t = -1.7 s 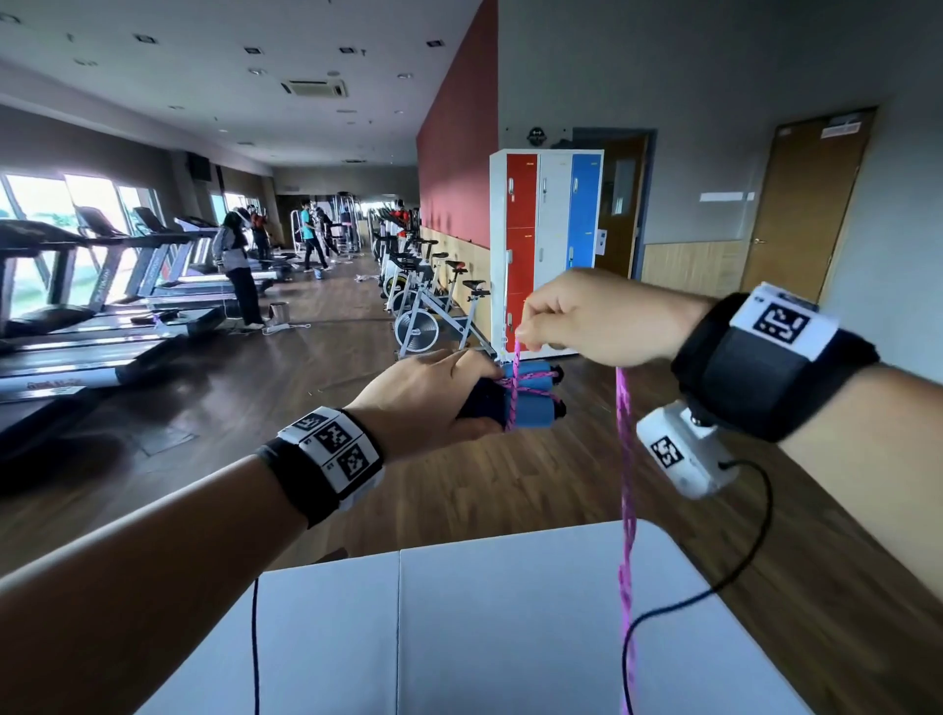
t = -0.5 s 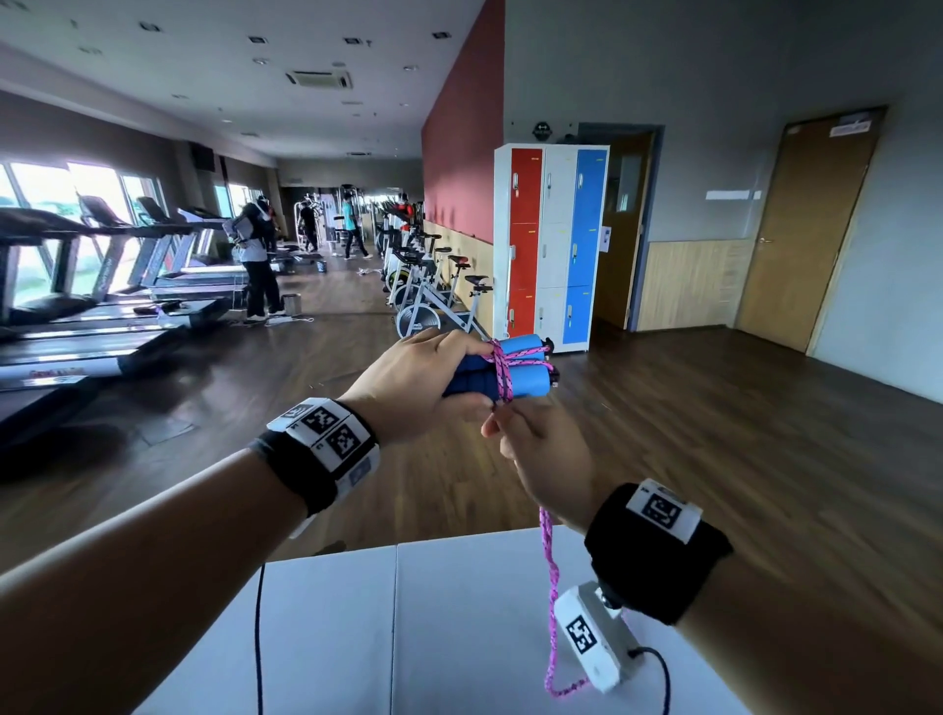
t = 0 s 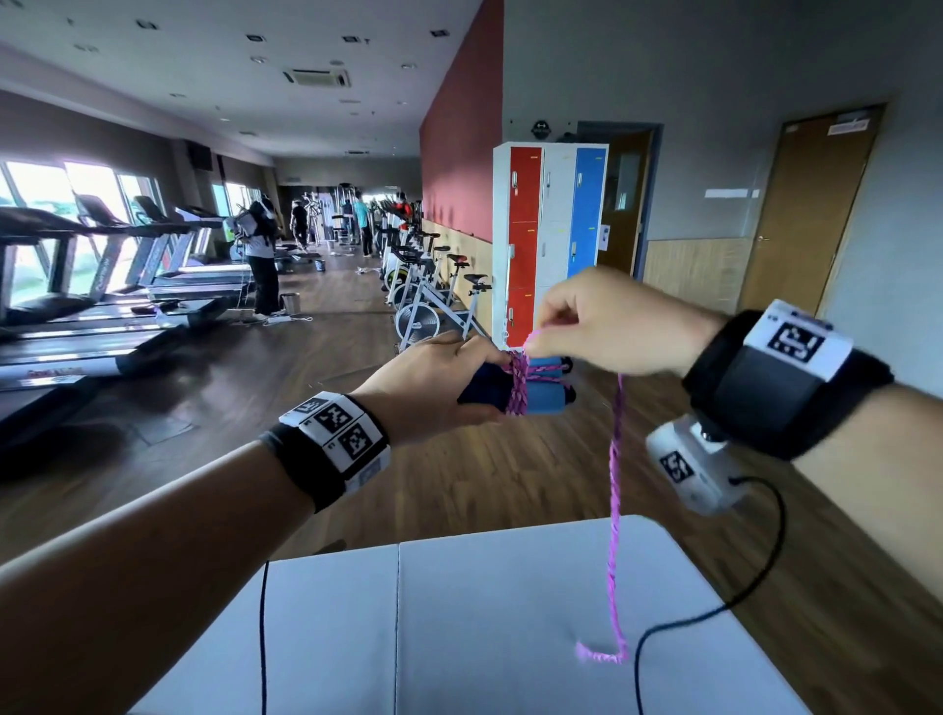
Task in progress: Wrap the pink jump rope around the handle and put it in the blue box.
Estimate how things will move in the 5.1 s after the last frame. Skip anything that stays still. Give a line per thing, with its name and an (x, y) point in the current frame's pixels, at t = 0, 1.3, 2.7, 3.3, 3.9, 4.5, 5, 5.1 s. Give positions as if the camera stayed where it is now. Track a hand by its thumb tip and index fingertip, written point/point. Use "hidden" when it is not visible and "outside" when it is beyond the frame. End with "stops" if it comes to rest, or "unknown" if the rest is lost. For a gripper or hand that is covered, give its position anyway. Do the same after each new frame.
pink jump rope with blue handles: (516, 385) (536, 362) (555, 382) (521, 345) (529, 351) (570, 411) (577, 399) (573, 419)
left hand: (499, 415)/(500, 361) (523, 384)/(514, 325) (522, 407)/(522, 341) (509, 372)/(493, 311) (499, 379)/(498, 328) (530, 442)/(547, 375) (518, 434)/(548, 366) (519, 450)/(551, 391)
right hand: (523, 350)/(544, 363) (528, 400)/(519, 419) (546, 313)/(560, 321) (516, 401)/(505, 426) (521, 402)/(551, 427) (545, 327)/(567, 320) (553, 321)/(590, 332) (552, 312)/(587, 315)

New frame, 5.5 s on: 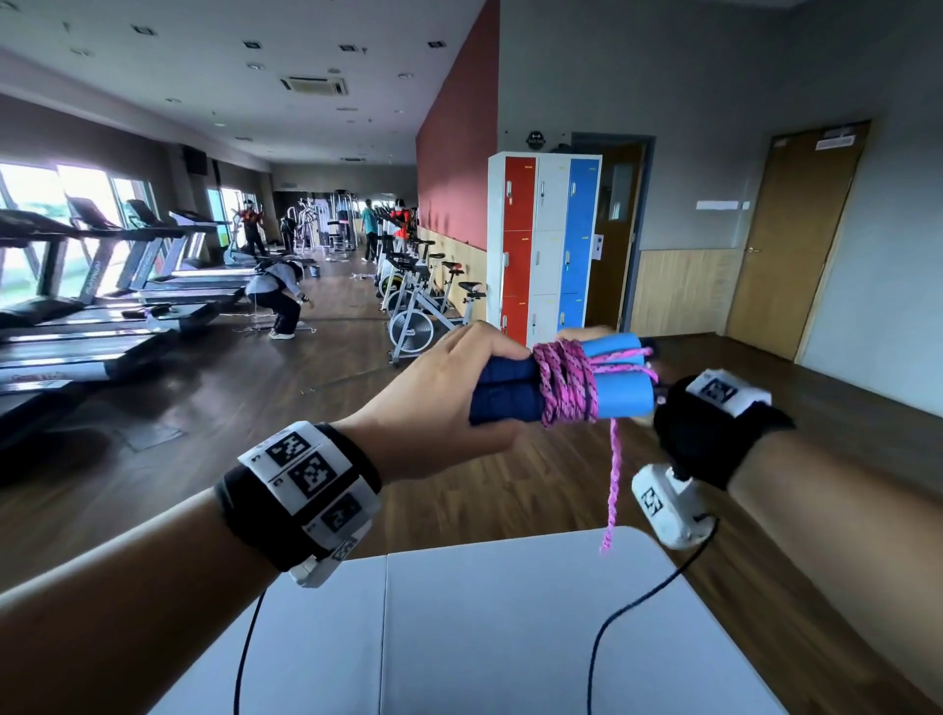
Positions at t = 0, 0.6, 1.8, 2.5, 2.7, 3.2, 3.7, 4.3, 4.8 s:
pink jump rope with blue handles: (563, 382) (505, 392) (500, 368) (529, 420) (527, 441) (516, 426) (495, 412) (486, 398) (490, 377)
left hand: (513, 420)/(519, 360) (482, 409)/(507, 382) (470, 391)/(491, 348) (508, 437)/(514, 425) (517, 457)/(523, 455) (500, 441)/(510, 434) (491, 432)/(483, 428) (474, 387)/(477, 394) (444, 375)/(439, 389)
right hand: (556, 375)/(567, 383) (506, 386)/(530, 405) (502, 437)/(483, 441) (512, 363)/(526, 376) (510, 380)/(525, 389) (508, 396)/(497, 391) (493, 410)/(495, 415) (492, 391)/(490, 402) (499, 386)/(535, 423)

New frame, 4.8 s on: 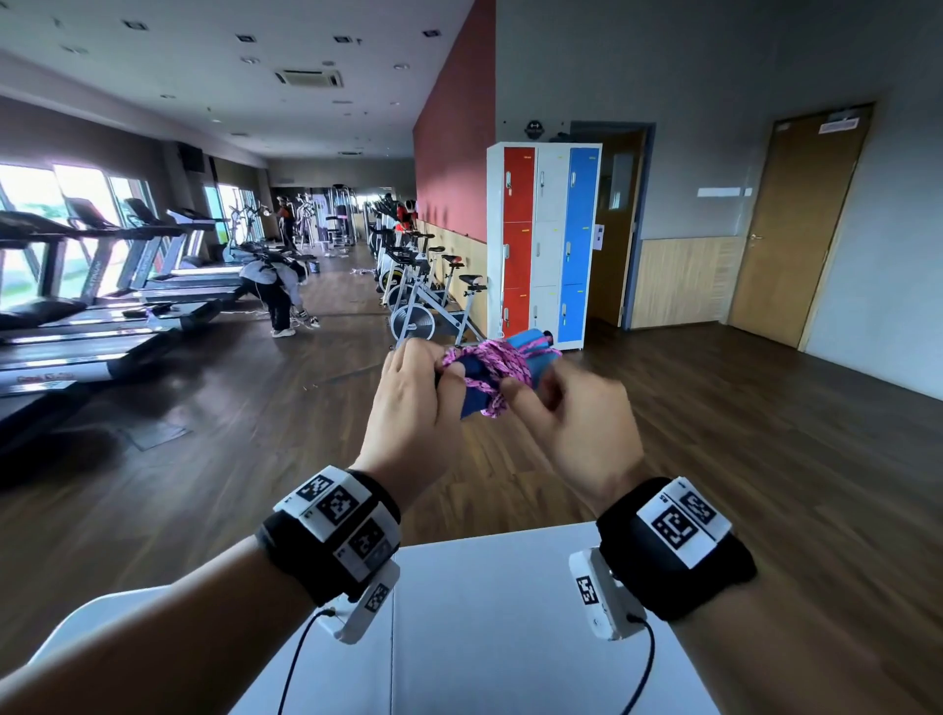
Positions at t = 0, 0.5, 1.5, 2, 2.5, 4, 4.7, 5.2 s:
pink jump rope with blue handles: (497, 370) (513, 379) (495, 380) (483, 406) (485, 395) (382, 440) (120, 679) outside
left hand: (450, 368)/(446, 383) (475, 380)/(471, 394) (486, 353)/(483, 390) (468, 364)/(473, 390) (455, 357)/(465, 377) (369, 416)/(376, 434) outside outside
right hand: (506, 378)/(543, 415) (517, 346)/(505, 349) (512, 346)/(495, 368) (511, 357)/(484, 383) (493, 351)/(470, 367) (393, 447)/(389, 430) (134, 660)/(154, 662) outside

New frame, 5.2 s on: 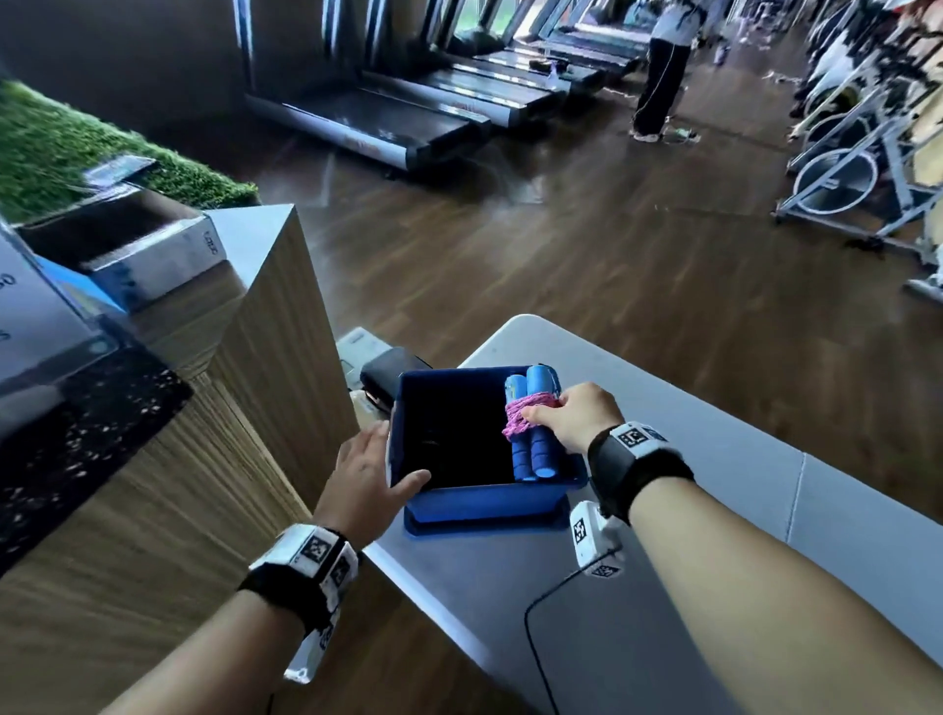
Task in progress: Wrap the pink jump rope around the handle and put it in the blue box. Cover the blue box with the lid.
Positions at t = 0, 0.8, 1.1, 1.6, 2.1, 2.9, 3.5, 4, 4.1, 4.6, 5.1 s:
pink jump rope with blue handles: (532, 419) (502, 429) (502, 429) (576, 458) (821, 609) (881, 692) (881, 692) (881, 692) (881, 692) hidden hidden
blue plastic box: (483, 442) (483, 438) (484, 439) (553, 465) (797, 607) (851, 710) stops
blue ribbed lid with handle: (486, 525) (486, 525) (486, 525) (486, 525) (486, 525) (486, 525) (542, 490) (533, 496) (534, 487) (748, 459) (859, 637)
left hand: (424, 467)/(387, 419) (412, 460)/(388, 428) (403, 460)/(396, 448) (467, 464)/(463, 451) (668, 570)/(669, 543) (715, 625)/(724, 621) (489, 508)/(478, 477) (469, 495)/(466, 457) (467, 489)/(470, 454) (646, 449)/(659, 404) (739, 617)/(774, 581)
right hand: (519, 410)/(551, 424) (553, 423)/(569, 426) (570, 451)/(582, 460) (657, 499)/(658, 502) outside outside (579, 540)/(601, 536) (571, 537)/(605, 542) (576, 529)/(608, 536) (847, 561)/(861, 574) outside

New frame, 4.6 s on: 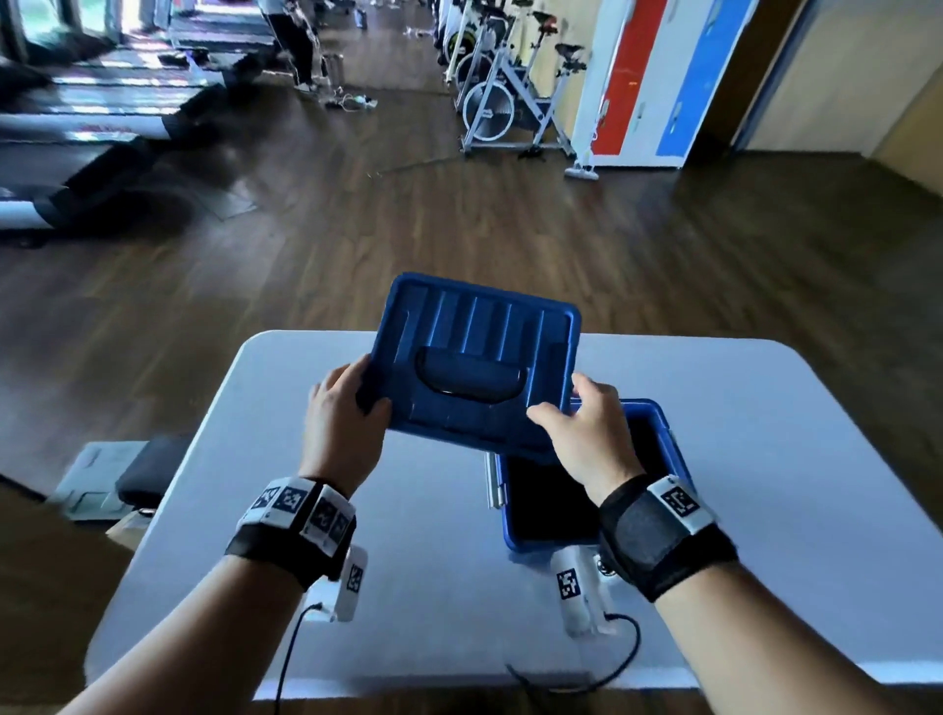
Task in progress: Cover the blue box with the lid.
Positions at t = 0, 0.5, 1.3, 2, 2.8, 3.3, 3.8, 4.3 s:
blue plastic box: (575, 486) (575, 486) (575, 486) (575, 486) (575, 486) (575, 486) (575, 486) (606, 521)
blue ribbed lid with handle: (471, 366) (593, 445) (590, 469) (578, 471) stops
left hand: (384, 408)/(376, 363) (508, 492)/(517, 449) (580, 502)/(563, 464) (671, 508)/(643, 428) (637, 483)/(620, 429) (506, 463)/(509, 472) (514, 471)/(491, 452) (539, 497)/(500, 449)
right hand: (538, 407)/(554, 409) (684, 475)/(704, 479) (705, 475)/(704, 464) (691, 464)/(699, 473) (652, 491)/(652, 457) (651, 496)/(657, 469) (652, 495)/(648, 456) (670, 504)/(677, 434)

